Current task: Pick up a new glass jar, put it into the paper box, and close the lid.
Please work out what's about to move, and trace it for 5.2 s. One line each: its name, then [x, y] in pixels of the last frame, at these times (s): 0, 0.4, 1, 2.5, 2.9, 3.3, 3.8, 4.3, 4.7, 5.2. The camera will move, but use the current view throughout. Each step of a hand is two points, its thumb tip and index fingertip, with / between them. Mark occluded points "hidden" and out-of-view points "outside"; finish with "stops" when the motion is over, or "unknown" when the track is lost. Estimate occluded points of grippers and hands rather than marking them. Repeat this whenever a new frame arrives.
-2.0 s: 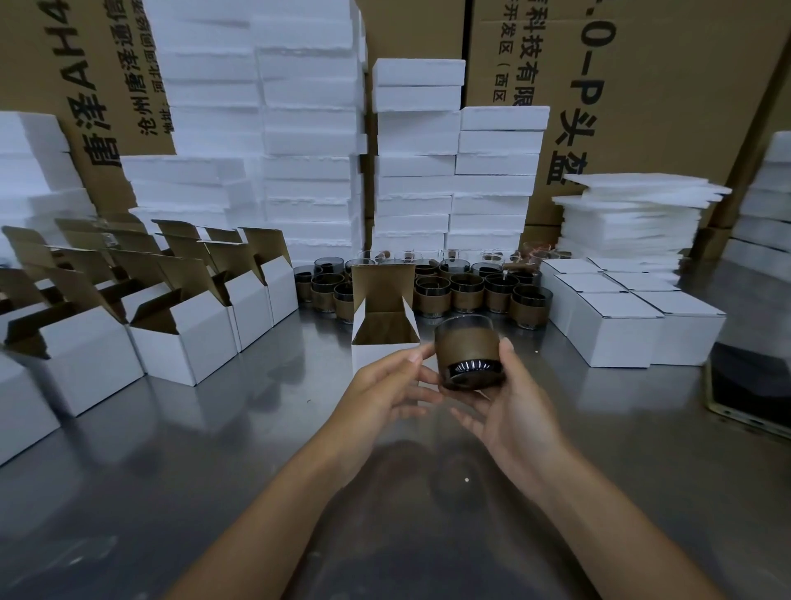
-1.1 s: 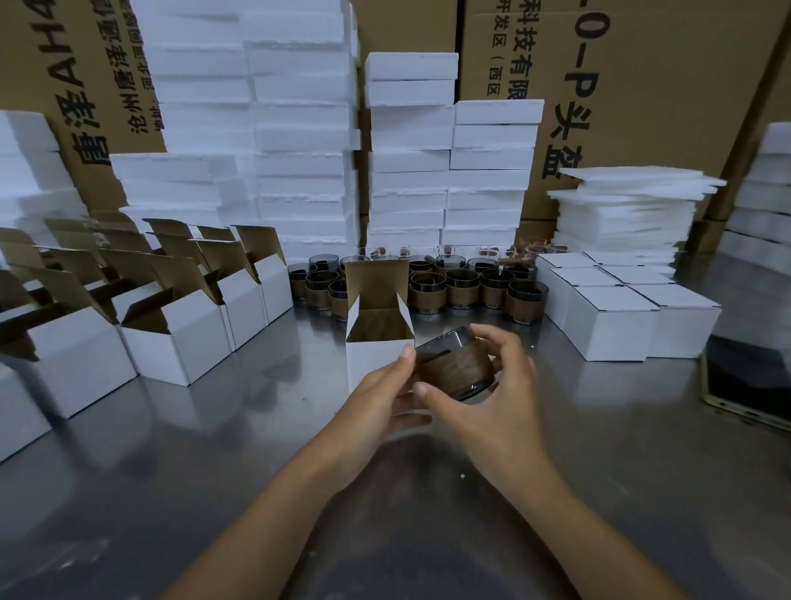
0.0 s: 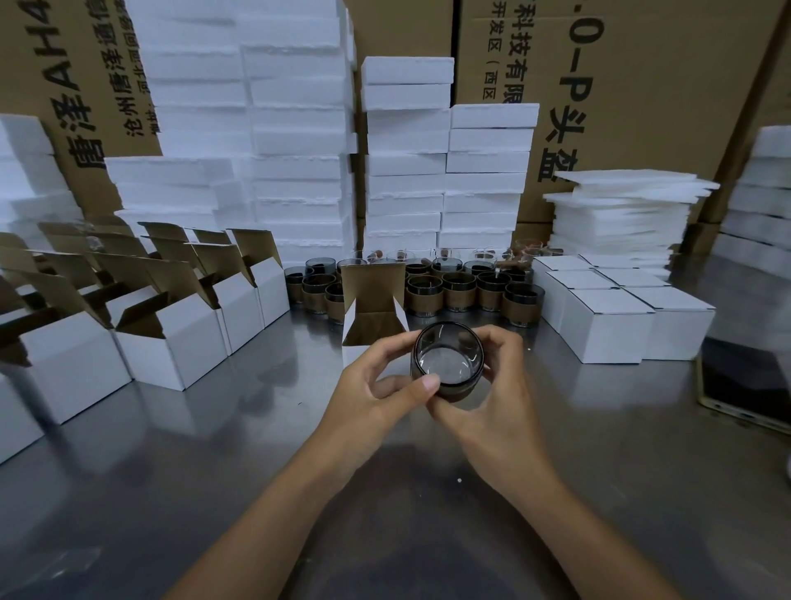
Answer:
glass jar with brown sleeve: [447, 360] [456, 357] [455, 366] [463, 333] [453, 349] [448, 373] [444, 381] [444, 381] hidden hidden
small white paper box: [374, 333] [374, 333] [374, 333] [452, 397] [450, 396] [449, 395] [450, 396] [444, 399] stops
left hand: [439, 379]/[429, 333] [419, 361]/[435, 339] [427, 367]/[431, 345] [444, 394]/[432, 391] [437, 394]/[421, 393] [442, 393]/[426, 388] [414, 356]/[393, 327] [411, 368]/[415, 332] [407, 362]/[424, 348] [410, 352]/[423, 343]
right hand: [418, 390]/[461, 335] [450, 349]/[448, 337] [477, 334]/[437, 349] [439, 358]/[489, 284] [433, 373]/[455, 373] [446, 369]/[438, 392] [466, 357]/[483, 317] [462, 363]/[458, 340] [440, 362]/[449, 349] [432, 365]/[439, 351]

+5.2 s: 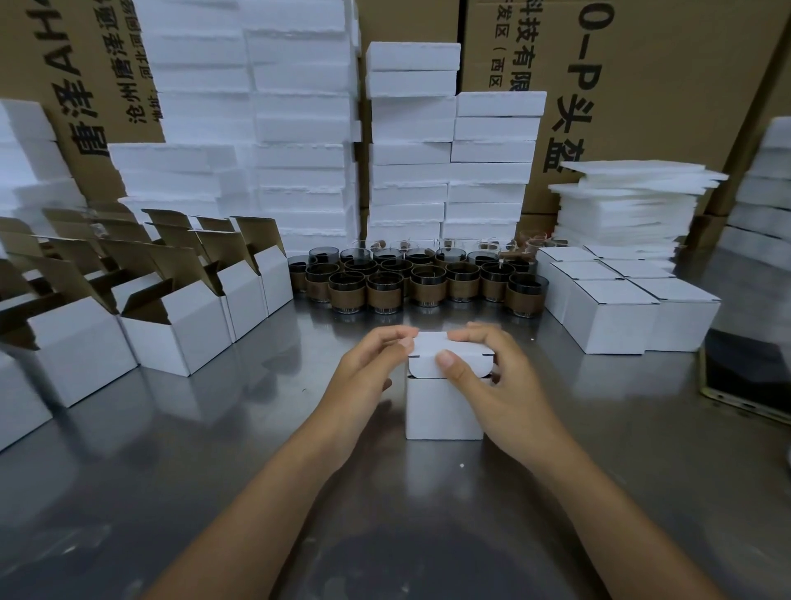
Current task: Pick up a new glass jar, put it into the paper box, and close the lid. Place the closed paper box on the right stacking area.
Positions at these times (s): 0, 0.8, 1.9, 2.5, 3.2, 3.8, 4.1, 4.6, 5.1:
small white paper box: [446, 386] [445, 387] [668, 364] [689, 355] stops
small white paper box: [176, 323] [176, 323] [176, 323] [176, 323] [176, 323] [176, 323] [177, 323] [306, 297] [382, 333]
left hand: [414, 339]/[427, 331] [420, 359]/[416, 321] [399, 352]/[402, 336] [395, 354]/[401, 337] [387, 358]/[393, 341] [174, 323]/[154, 292] [176, 327]/[167, 313] [323, 305]/[315, 297] [411, 364]/[395, 354]
right hand: [437, 352]/[443, 338] [430, 366]/[432, 343] [651, 358]/[679, 340] [681, 353]/[706, 331] [469, 373]/[463, 371] [476, 381]/[469, 384] [476, 381]/[470, 385] [474, 380]/[468, 387] [468, 381]/[463, 388]

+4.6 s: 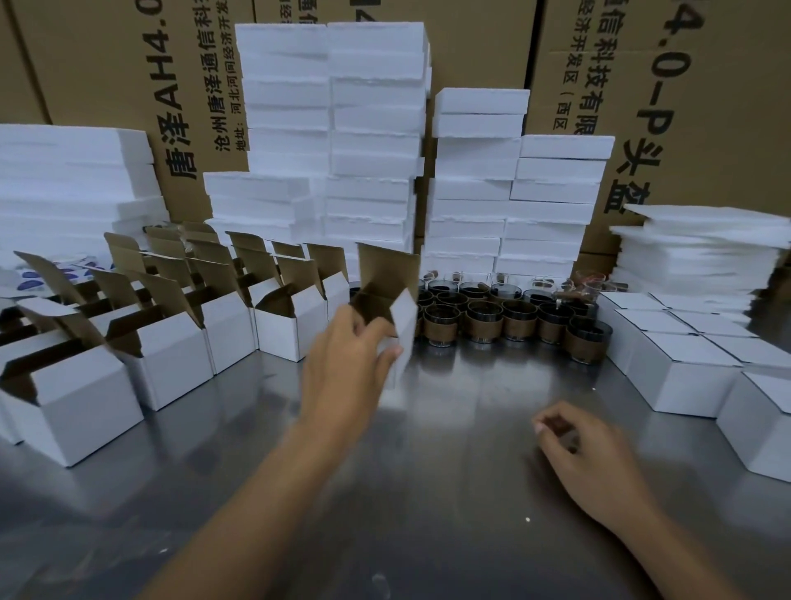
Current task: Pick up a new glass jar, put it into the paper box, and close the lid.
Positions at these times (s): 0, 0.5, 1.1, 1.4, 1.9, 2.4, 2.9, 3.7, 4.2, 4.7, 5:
glass jar with brown sleeve: [483, 322] [483, 322] [490, 323] [494, 329] [537, 355] [517, 396] [503, 391] [520, 395] [516, 397] [516, 405] [516, 405]
small white paper box: [381, 332] [448, 371] [450, 363] stops
left hand: [396, 341]/[388, 331] [475, 405]/[461, 394] [518, 406]/[511, 412] [518, 407]/[514, 408] [500, 404]/[502, 416] [484, 386]/[494, 380] [487, 383]/[499, 384] [500, 395]/[490, 376] [486, 393]/[483, 383] [472, 379]/[502, 387] [474, 380]/[503, 388]
right hand: [537, 428]/[533, 435] [530, 429]/[527, 436] [490, 331]/[494, 299] [479, 326]/[491, 319] [515, 341]/[561, 330] [529, 382]/[510, 378] [524, 376]/[499, 377] [545, 376]/[494, 381] [539, 371]/[503, 381] [483, 405]/[525, 372] [477, 410]/[526, 372]

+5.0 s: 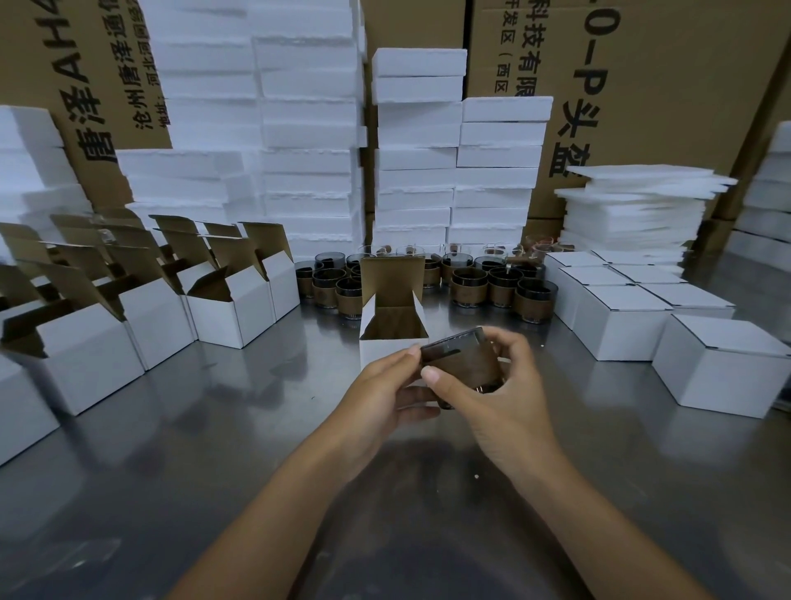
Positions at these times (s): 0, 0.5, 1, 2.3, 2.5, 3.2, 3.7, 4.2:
glass jar with brown sleeve: [461, 366] [453, 351] [458, 347] [460, 372] [463, 372] [476, 352] [464, 341] [466, 335]
small white paper box: [393, 330] [393, 330] [393, 330] [393, 330] [393, 330] [393, 330] [407, 355] [465, 394]
left hand: [417, 345]/[448, 351] [424, 348]/[433, 319] [441, 367]/[438, 317] [439, 344]/[446, 344] [436, 351]/[448, 344] [396, 335]/[395, 311] [405, 356]/[412, 345] [456, 385]/[458, 360]
right hand: [419, 374]/[467, 330] [424, 379]/[457, 319] [432, 381]/[466, 311] [474, 328]/[431, 356] [468, 329]/[435, 361] [457, 360]/[478, 305] [436, 359]/[472, 309] [453, 345]/[477, 303]

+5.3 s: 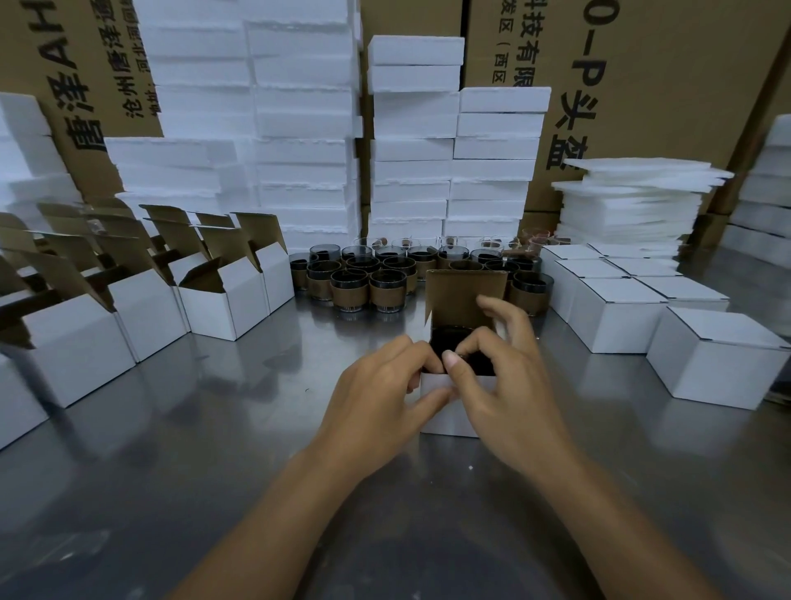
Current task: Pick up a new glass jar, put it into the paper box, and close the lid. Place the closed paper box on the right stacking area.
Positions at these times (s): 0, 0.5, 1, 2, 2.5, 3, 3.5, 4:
small white paper box: [460, 381] [460, 383] [458, 384] [454, 387] [445, 382] [446, 381] [527, 369] [638, 353]
left hand: [456, 385]/[440, 376] [448, 352]/[448, 307] [432, 344]/[412, 307] [416, 326]/[433, 327] [410, 348]/[422, 322] [414, 357]/[413, 314] [400, 343]/[399, 319] [398, 342]/[397, 320]
right hand: [445, 355]/[452, 366] [505, 318]/[486, 302] [474, 348]/[486, 308] [455, 337]/[462, 314] [459, 341]/[442, 340] [416, 374]/[441, 342] [501, 366]/[534, 319] [611, 347]/[642, 317]

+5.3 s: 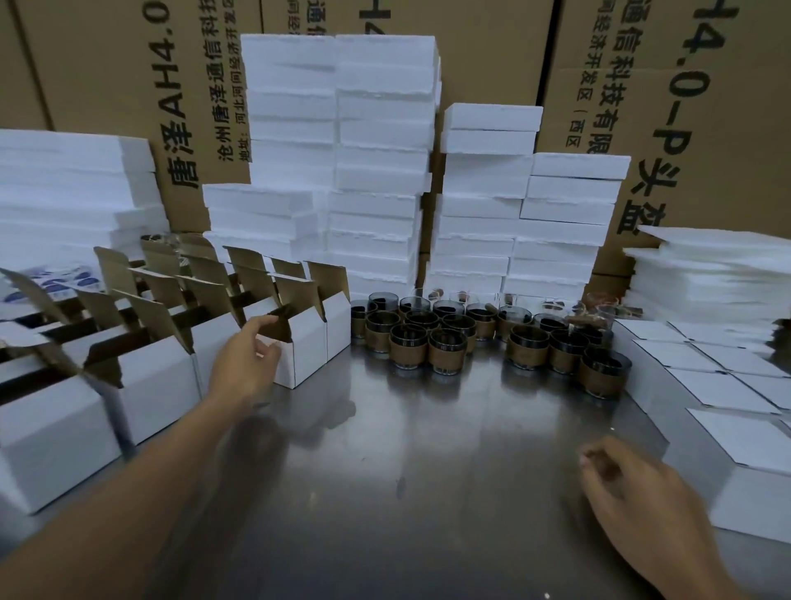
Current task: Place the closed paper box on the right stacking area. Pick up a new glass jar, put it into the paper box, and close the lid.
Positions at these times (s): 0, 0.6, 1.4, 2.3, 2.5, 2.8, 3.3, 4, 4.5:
glass jar with brown sleeve: [446, 351] [446, 351] hidden [494, 376] [540, 377] [551, 435] [537, 466] [537, 453] [542, 458]
small white paper box: [292, 343] [364, 357] [444, 405] stops
left hand: [277, 339]/[275, 314] [362, 355]/[366, 349] [527, 455]/[521, 439] [498, 431]/[500, 442] [494, 429]/[499, 442] [480, 425]/[494, 435] [506, 453]/[517, 446] [502, 443]/[504, 443] [513, 452]/[506, 469]
right hand: [576, 467]/[574, 465] [580, 467]/[580, 469] [508, 393]/[504, 377] [473, 379]/[500, 374] [515, 369]/[558, 353] [565, 419]/[546, 409] [541, 459]/[507, 433] [559, 442]/[515, 432] [565, 428]/[499, 437]

